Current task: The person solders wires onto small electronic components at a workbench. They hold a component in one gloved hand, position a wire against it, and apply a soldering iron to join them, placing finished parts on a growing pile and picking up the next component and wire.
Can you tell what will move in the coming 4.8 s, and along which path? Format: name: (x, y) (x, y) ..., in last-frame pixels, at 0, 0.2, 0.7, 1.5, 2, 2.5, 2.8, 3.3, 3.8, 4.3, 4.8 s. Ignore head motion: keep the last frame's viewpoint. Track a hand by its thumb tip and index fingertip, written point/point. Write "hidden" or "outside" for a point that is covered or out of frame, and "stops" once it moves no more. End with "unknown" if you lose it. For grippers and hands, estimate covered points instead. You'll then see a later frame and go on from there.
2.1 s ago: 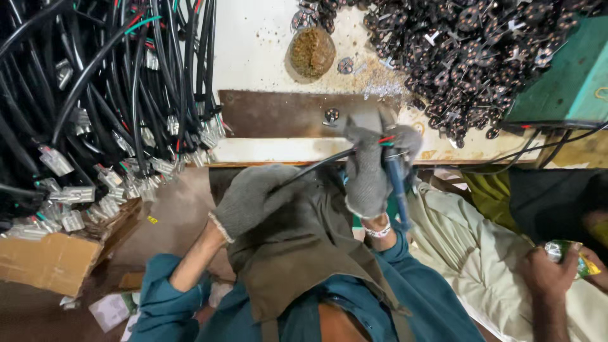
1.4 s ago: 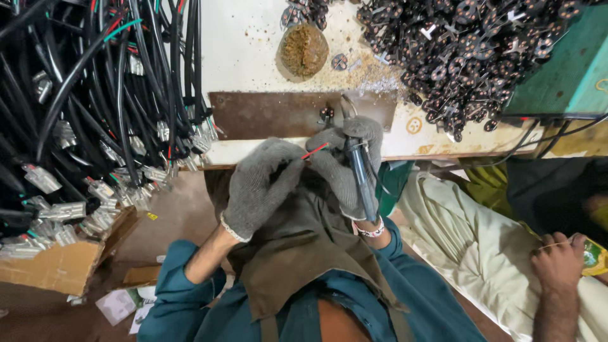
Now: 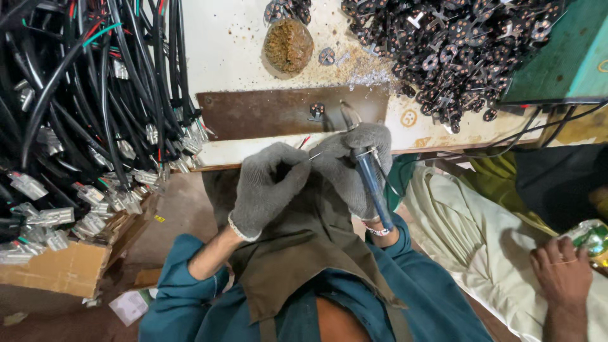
blue-handled soldering iron: (366, 163) (369, 159) (343, 150) (355, 168) (348, 173) (341, 184) (342, 181) (344, 179) (345, 174) stops
black cable with colored wires: (293, 160) (294, 157) (262, 88) (273, 139) (284, 140) (291, 145) stops
small round black contact disc: (316, 110) (316, 110) (316, 115) (303, 121) stops
left hand: (304, 166)/(304, 161) (306, 166)/(304, 160) (280, 77)/(271, 74) (292, 128)/(288, 130) (295, 129)/(290, 131) (304, 141)/(297, 138) (304, 142)/(300, 136) (303, 143)/(300, 134) (299, 132)/(298, 130) (300, 133)/(297, 134) (302, 139)/(298, 135)
right hand: (317, 163)/(350, 141) (321, 163)/(346, 142) (311, 130)/(335, 122) (339, 149)/(337, 141) (330, 158)/(333, 150) (334, 172)/(326, 162) (332, 174)/(327, 161) (328, 171)/(328, 158) (327, 164)/(328, 152) (327, 163)/(327, 154) (327, 162)/(332, 152)

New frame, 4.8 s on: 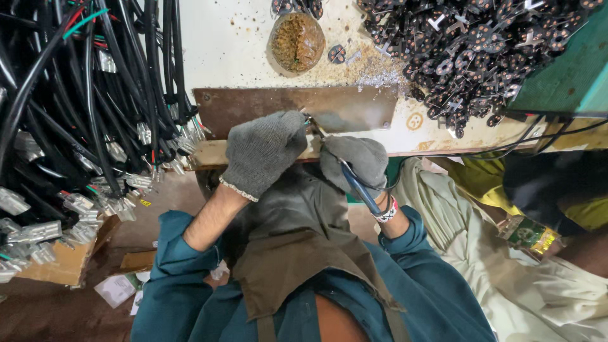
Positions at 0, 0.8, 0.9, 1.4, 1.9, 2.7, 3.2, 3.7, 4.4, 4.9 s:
blue-handled soldering iron: (345, 168) (338, 171) (337, 171) (339, 172) (411, 168) (359, 141) (349, 134) (334, 158) (344, 157) (344, 155)
black cable with colored wires: (290, 135) (290, 134) (291, 134) (290, 134) (277, 135) (292, 135) (289, 136) (289, 138) (291, 121) (298, 141)
small round black contact disc: (306, 118) (306, 118) (306, 118) (306, 118) (291, 123) (305, 124) (302, 127) (299, 129) (295, 102) (303, 122)
left hand: (300, 133)/(296, 128) (302, 129)/(295, 128) (302, 128)/(295, 128) (300, 133)/(294, 130) (288, 118)/(277, 135) (299, 127)/(293, 132) (300, 127)/(292, 131) (289, 135)/(288, 137) (288, 141)/(295, 124) (294, 147)/(294, 139)
right hand: (324, 156)/(331, 147) (322, 160)/(327, 150) (321, 159)/(327, 150) (324, 164)/(326, 155) (522, 249)/(521, 251) (375, 150)/(383, 140) (312, 126)/(338, 108) (301, 151)/(328, 132) (309, 141)/(327, 131) (308, 149)/(315, 130)

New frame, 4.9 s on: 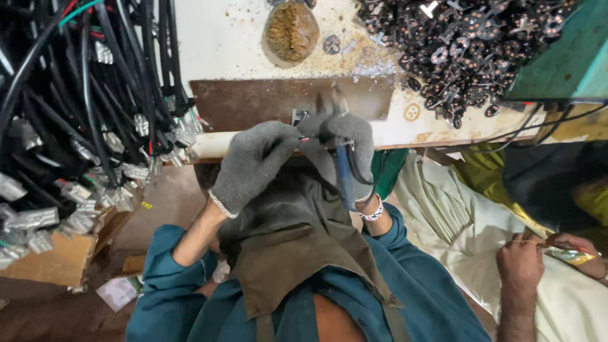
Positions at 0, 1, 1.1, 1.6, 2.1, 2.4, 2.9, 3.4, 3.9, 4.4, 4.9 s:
blue-handled soldering iron: (342, 150) (355, 145) (357, 148) (363, 142) (332, 150) (334, 144) (338, 144) (338, 142) (346, 164) (345, 170) (340, 163)
black cable with colored wires: (296, 137) (300, 129) (302, 128) (259, 42) (292, 145) (298, 130) (306, 139) (299, 124) stops
small round black contact disc: (301, 117) (304, 110) (306, 111) (242, 3) (301, 120) (307, 119) (308, 120) (309, 120) (305, 117) stops
left hand: (293, 143)/(293, 135) (301, 140)/(300, 134) (302, 140)/(302, 134) (265, 33)/(255, 31) (290, 152)/(288, 147) (294, 132)/(290, 126) (305, 135)/(303, 130) (296, 121)/(292, 121) (298, 120)/(290, 123) (303, 123)/(295, 127) (298, 119)/(292, 123)
right hand: (306, 144)/(313, 125) (334, 138)/(360, 127) (336, 134)/(364, 125) (327, 129)/(358, 122) (303, 139)/(322, 132) (308, 127)/(325, 120) (312, 134)/(328, 122) (308, 136)/(328, 122) (559, 241)/(544, 234) (594, 271)/(580, 260) (596, 258)/(581, 251)

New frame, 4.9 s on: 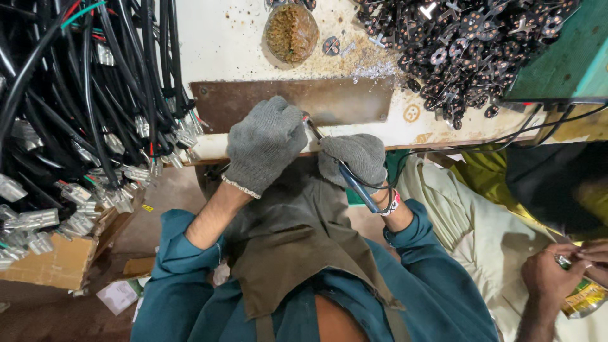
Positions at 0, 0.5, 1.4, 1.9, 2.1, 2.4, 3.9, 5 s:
blue-handled soldering iron: (341, 165) (337, 170) (340, 165) (378, 167) (354, 156) (340, 163) (372, 89) (399, 161)
black cable with colored wires: (297, 124) (297, 128) (296, 129) (283, 131) (283, 134) (284, 135) (289, 128) (299, 134)
left hand: (298, 121)/(292, 125) (299, 122)/(293, 127) (296, 127)/(294, 126) (288, 120)/(285, 126) (285, 121)/(283, 126) (287, 120)/(285, 128) (293, 124)/(291, 123) (298, 126)/(294, 131)
right hand: (599, 260)/(584, 253) (587, 260)/(574, 251) (593, 269)/(576, 256) (549, 237)/(534, 222) (339, 158)/(347, 146) (322, 155)/(326, 145) (346, 73)/(364, 64) (436, 187)/(450, 179)

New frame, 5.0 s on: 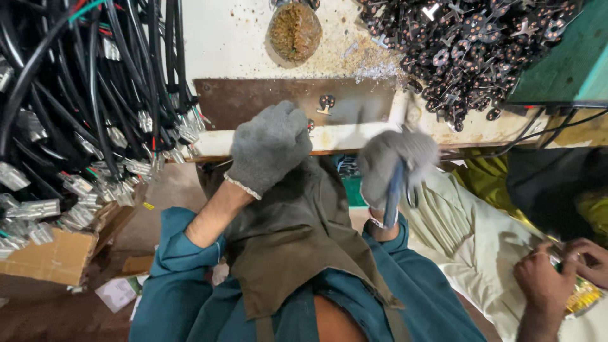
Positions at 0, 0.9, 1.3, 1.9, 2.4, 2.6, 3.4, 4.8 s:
blue-handled soldering iron: (400, 163) (339, 136) (366, 139) (345, 134) (375, 132) (368, 132) (355, 147) (351, 156)
black cable with colored wires: (301, 134) (299, 139) (302, 133) (271, 143) hidden hidden hidden hidden
black cable with colored wires: hidden hidden hidden hidden hidden hidden (286, 149) (296, 157)
left hand: (300, 126)/(296, 130) (308, 145)/(303, 129) (304, 123)/(298, 129) (276, 147)/(273, 130) (273, 110)/(272, 76) (169, 93)/(146, 63) (286, 157)/(287, 149) (295, 164)/(296, 156)
right hand: (437, 190)/(452, 183) (317, 126)/(336, 108) (336, 131)/(358, 119) (314, 127)/(341, 109) (349, 120)/(375, 108) (341, 118)/(366, 109) (333, 135)/(343, 123) (311, 159)/(330, 137)

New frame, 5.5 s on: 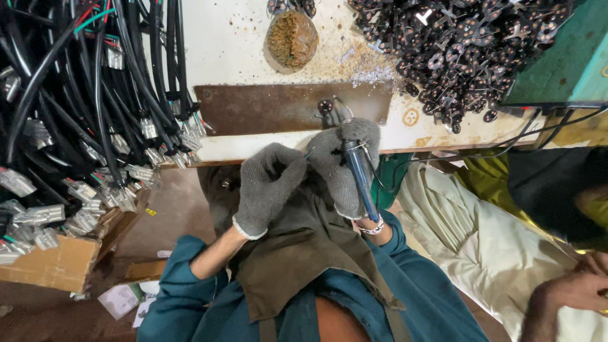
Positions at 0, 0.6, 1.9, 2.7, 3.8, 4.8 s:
blue-handled soldering iron: (353, 157) (370, 144) (347, 168) (341, 169) (344, 164) (403, 173)
black cable with colored wires: (295, 160) (253, 103) (287, 133) (295, 135) (294, 135) (290, 133)
small round black contact disc: (325, 106) (324, 109) (305, 117) (305, 117) (305, 117) (300, 120)
left hand: (301, 164)/(302, 163) (276, 94)/(269, 90) (297, 126)/(294, 126) (307, 130)/(299, 126) (303, 127)/(297, 130) (297, 123)/(289, 134)
right hand: (313, 149)/(330, 139) (336, 123)/(359, 113) (329, 156)/(336, 146) (323, 159)/(324, 149) (328, 147)/(331, 141) (380, 138)/(381, 144)

